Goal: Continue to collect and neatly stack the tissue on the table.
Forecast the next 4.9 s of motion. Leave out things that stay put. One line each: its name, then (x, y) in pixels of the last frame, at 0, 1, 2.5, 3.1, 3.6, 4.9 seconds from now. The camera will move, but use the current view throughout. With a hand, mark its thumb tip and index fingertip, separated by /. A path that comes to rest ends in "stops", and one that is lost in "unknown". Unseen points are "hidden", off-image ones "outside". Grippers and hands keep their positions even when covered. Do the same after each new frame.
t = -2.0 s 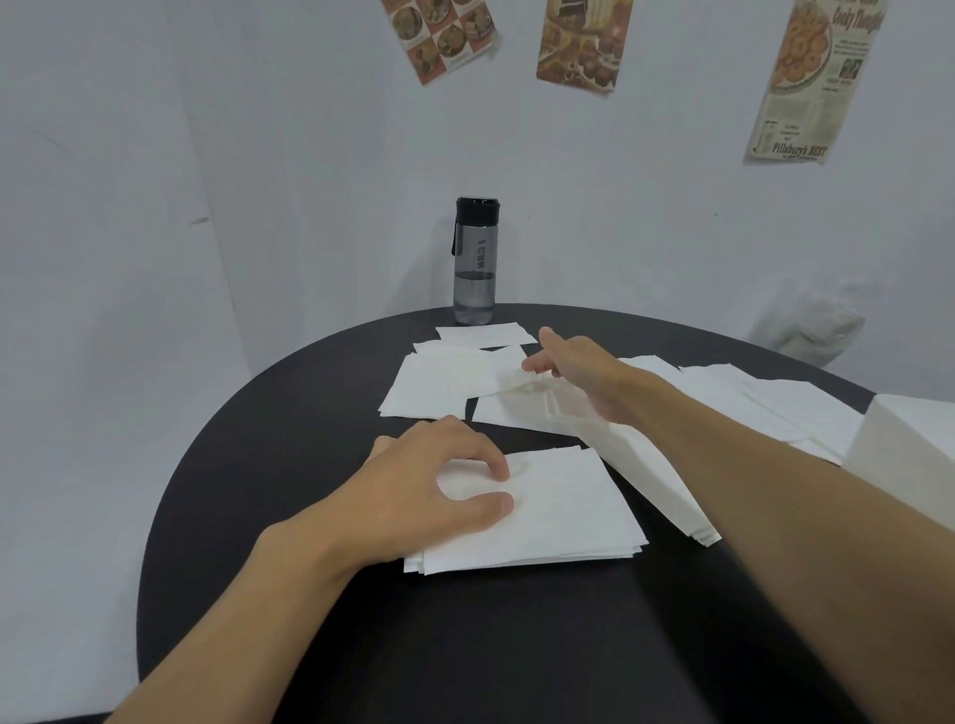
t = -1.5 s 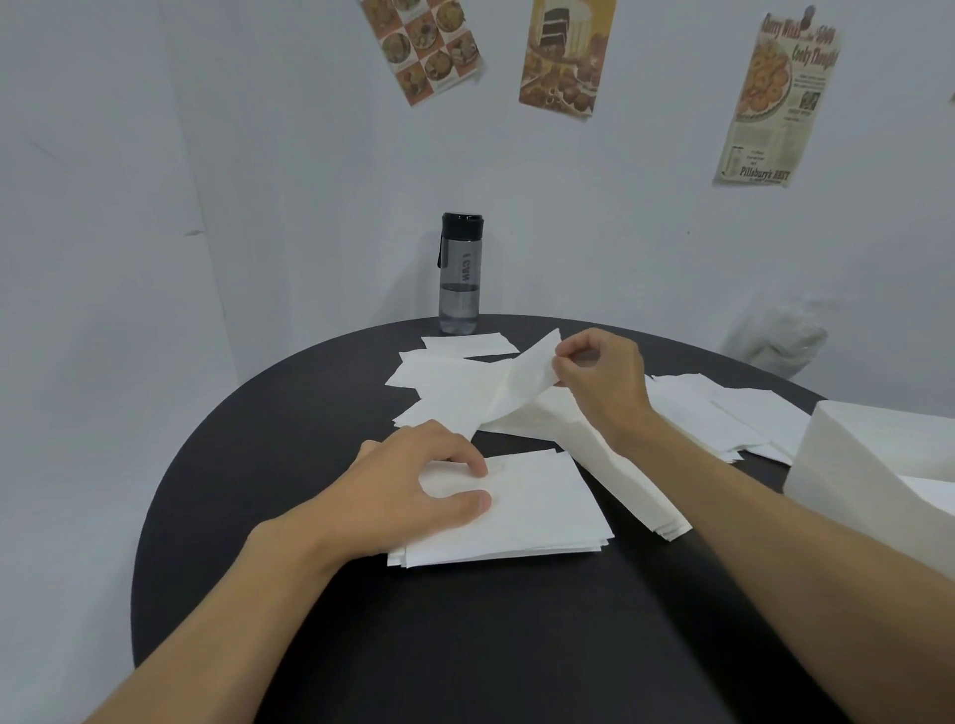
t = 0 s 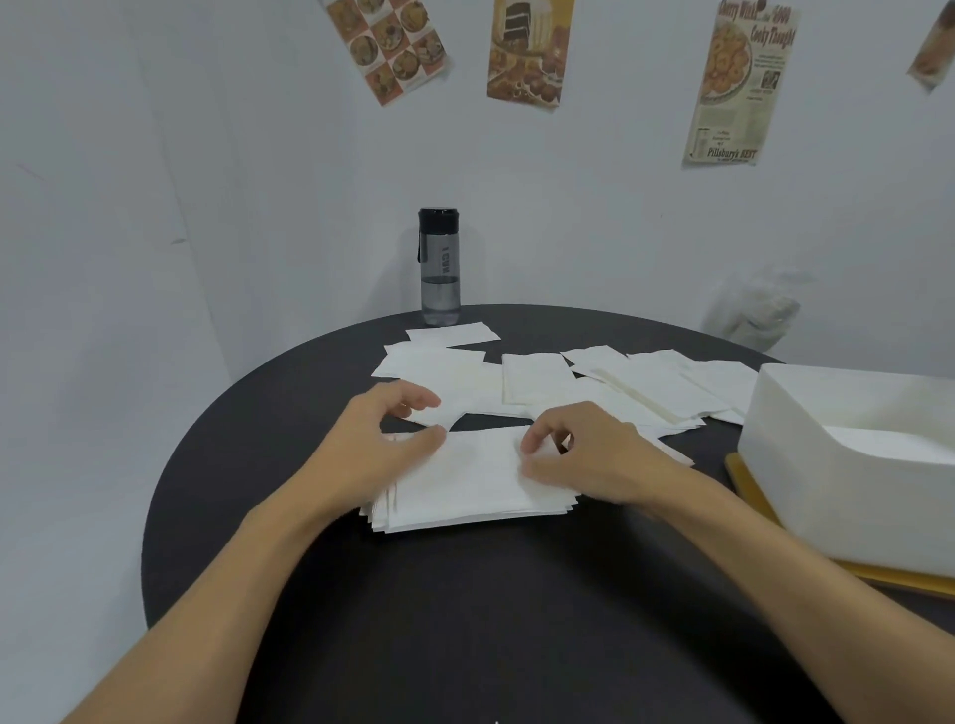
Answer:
thick stack of white tissues: (470, 478) (460, 485) (487, 407) (494, 414) (494, 406) (490, 428)
left hand: (439, 432)/(442, 408) (471, 466)/(454, 408) (482, 389)/(449, 325) (497, 406)/(414, 304) (479, 406)/(485, 363) (457, 427)/(449, 363)
right hand: (522, 460)/(523, 454) (504, 474)/(511, 376) (506, 382)/(518, 329) unknown

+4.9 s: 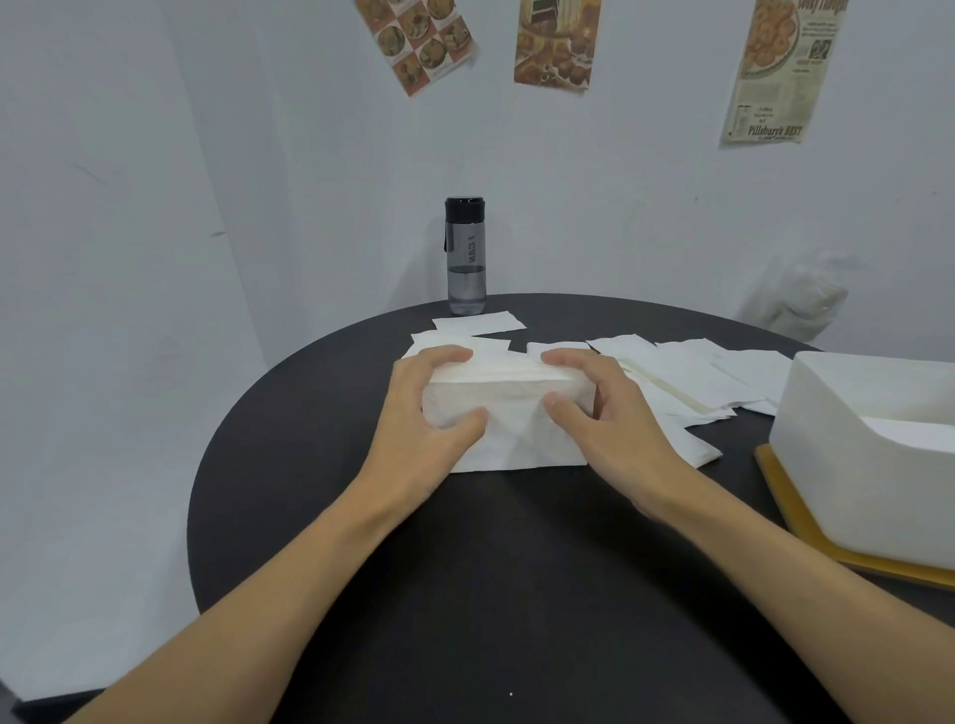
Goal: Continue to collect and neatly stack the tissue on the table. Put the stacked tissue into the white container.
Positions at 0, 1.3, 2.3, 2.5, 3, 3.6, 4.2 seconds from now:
thick stack of white tissues: (510, 413) (502, 394) (509, 405) (507, 392) (509, 388) (532, 419) outside
left hand: (478, 413)/(471, 349) (487, 362)/(479, 326) (504, 375)/(487, 338) (520, 366)/(522, 326) (455, 375)/(462, 353) (482, 395)/(461, 360) (874, 253)/(910, 210)
right hand: (548, 389)/(542, 349) (511, 402)/(513, 349) (519, 382)/(531, 342) (540, 357)/(575, 263) (548, 396)/(546, 361) (591, 401)/(602, 364) outside

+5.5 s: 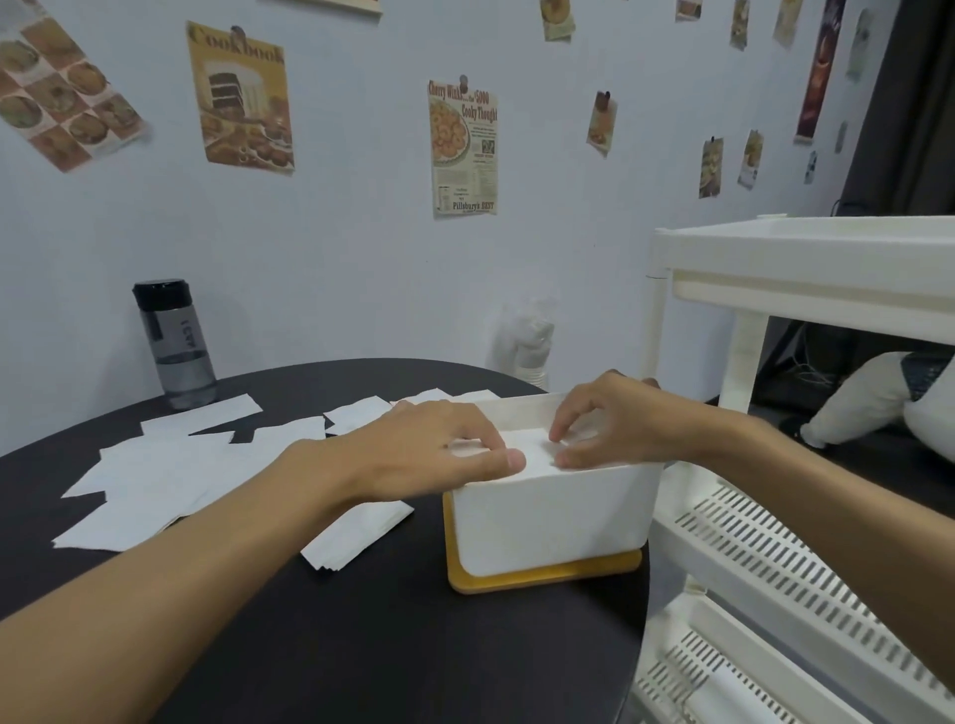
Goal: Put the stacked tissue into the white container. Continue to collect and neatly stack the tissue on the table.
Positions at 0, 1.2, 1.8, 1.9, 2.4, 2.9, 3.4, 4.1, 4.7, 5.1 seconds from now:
white tissue sheet: hidden (129, 474) (76, 486) (61, 500) (38, 579) outside stops
white tissue sheet: hidden (195, 467) (195, 467) (195, 467) (195, 467) (195, 467) (216, 463) (198, 457) (175, 422) (192, 550)
left hand: (521, 447)/(509, 466) (138, 531)/(128, 519) (86, 501)/(97, 507) (74, 493)/(82, 499) (79, 479)/(55, 469) (144, 578)/(162, 564) (142, 578)/(161, 568) (137, 575)/(161, 567) (129, 557)/(113, 532) (102, 555)/(122, 528)
right hand: (548, 454)/(550, 444) (221, 523)/(208, 524) (223, 513)/(201, 502) (213, 509)/(204, 459) (204, 491)/(202, 502) (258, 477)/(266, 454) (247, 482)/(267, 469) (268, 418)/(268, 433) (317, 375)/(301, 381) (283, 478)/(277, 470)

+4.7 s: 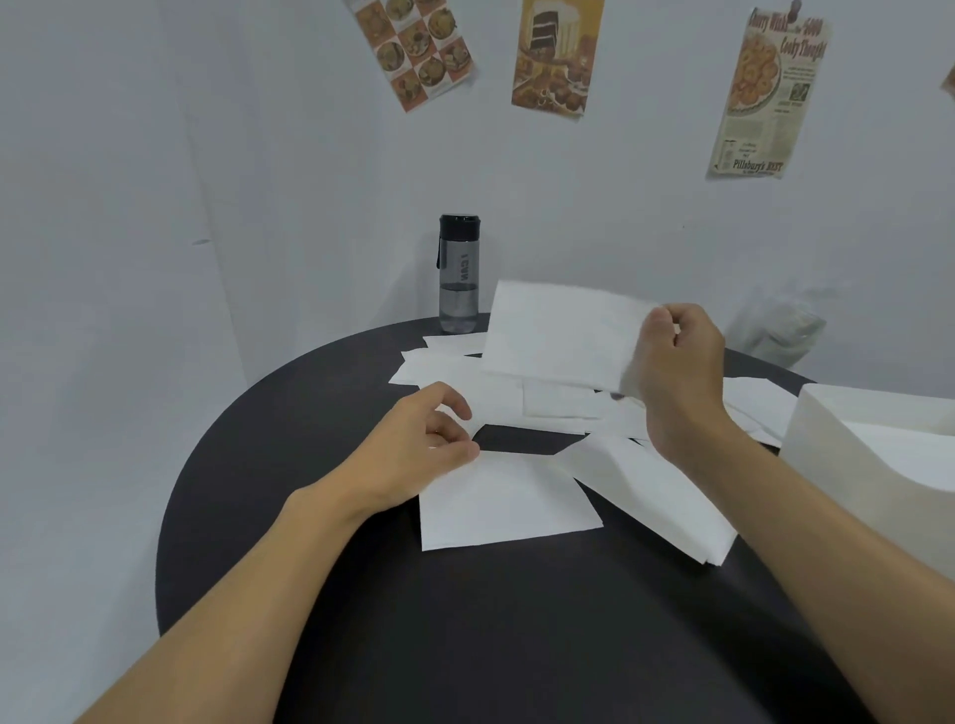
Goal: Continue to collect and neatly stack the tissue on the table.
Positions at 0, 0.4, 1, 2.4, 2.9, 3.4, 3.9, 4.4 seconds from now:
white tissue sheet: (567, 336) (558, 456) (524, 500) (596, 595) (497, 585) (540, 588) stops
left hand: (478, 445)/(471, 421) (458, 437)/(472, 419) (455, 392)/(481, 431) (479, 533)/(501, 517) (459, 518)/(467, 495) (494, 559)/(510, 539) (514, 557)/(534, 532) (554, 484)/(570, 453)
right hand: (662, 319)/(644, 322) (600, 415)/(591, 405) (568, 407)/(568, 437) (591, 549)/(575, 540) (498, 527)/(486, 515) (609, 501)/(606, 461) (635, 511)/(625, 481) (645, 505)/(651, 512)

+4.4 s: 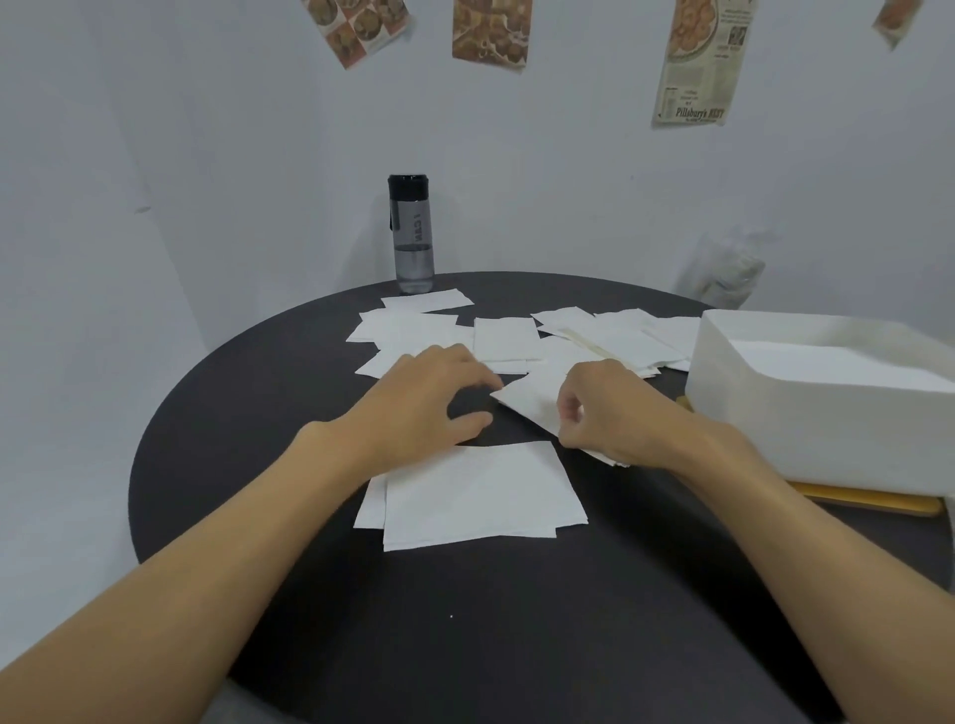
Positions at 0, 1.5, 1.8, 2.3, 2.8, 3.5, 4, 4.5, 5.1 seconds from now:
white tissue sheet: (555, 406) (460, 464) (464, 491) stops
white tissue sheet: (507, 339) (507, 339) (507, 339) (507, 339) (507, 339) (501, 338) (496, 282) (450, 392) (473, 410)
left hand: (488, 414)/(504, 387) (395, 393)/(410, 395) (409, 450)/(421, 446) (445, 486)/(447, 469) (443, 378)/(442, 359) (420, 389)/(426, 377) (415, 366)/(416, 343) (346, 299)/(381, 283) (441, 382)/(447, 362)
right hand: (570, 428)/(576, 433) (496, 414)/(498, 414) (498, 451)/(498, 446) (533, 408)/(542, 394) (509, 359)/(512, 346) (509, 353)/(522, 364) (529, 272)/(524, 291) (533, 353)/(500, 366) (534, 310)/(526, 356)

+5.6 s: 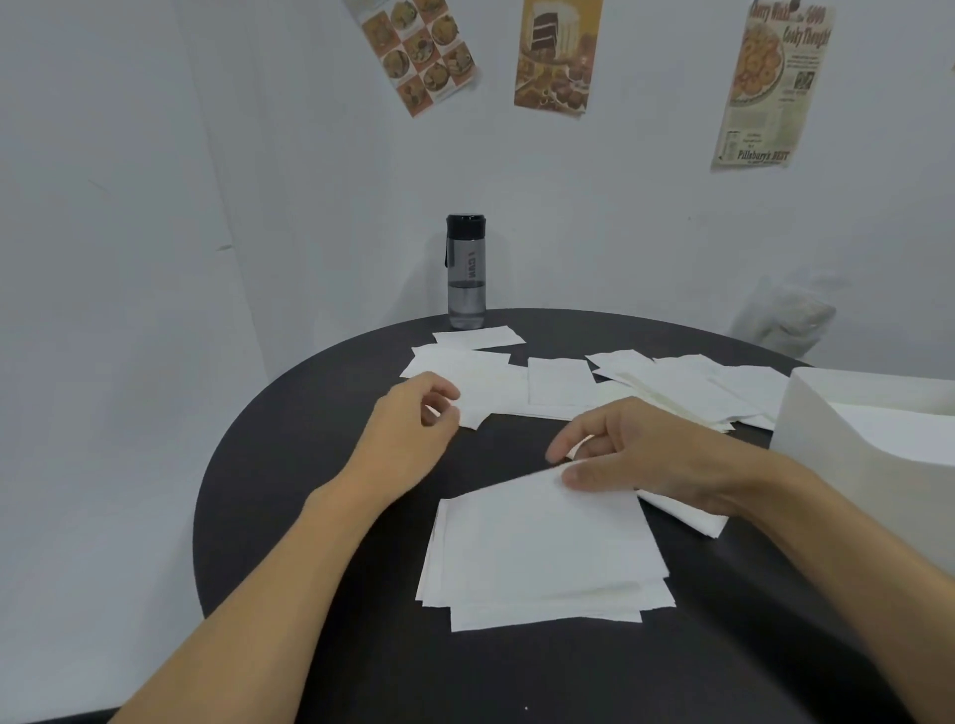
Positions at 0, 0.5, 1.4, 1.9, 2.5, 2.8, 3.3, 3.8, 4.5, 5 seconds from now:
white tissue sheet: (467, 394) (468, 398) (558, 377) (546, 408) (545, 534) (539, 549) stops
white tissue sheet: (479, 337) (479, 337) (479, 337) (479, 337) (479, 337) (479, 337) (479, 337) (479, 337) (489, 330) (528, 343)
left hand: (453, 406)/(461, 398) (467, 419)/(461, 411) (481, 382)/(486, 391) (482, 367)/(477, 348) (496, 492)/(507, 451) (497, 541)/(515, 507) (484, 392)/(478, 378) (472, 377)/(465, 370) (471, 311)/(464, 323) (533, 297)/(532, 305)
right hand: (564, 480)/(553, 470) (546, 483)/(543, 466) (576, 387)/(626, 324) (595, 399)/(586, 390) (571, 505)/(563, 483) (575, 543)/(557, 505) (554, 467)/(555, 479) (540, 461)/(536, 455) (539, 463)/(534, 455) (603, 348)/(655, 286)

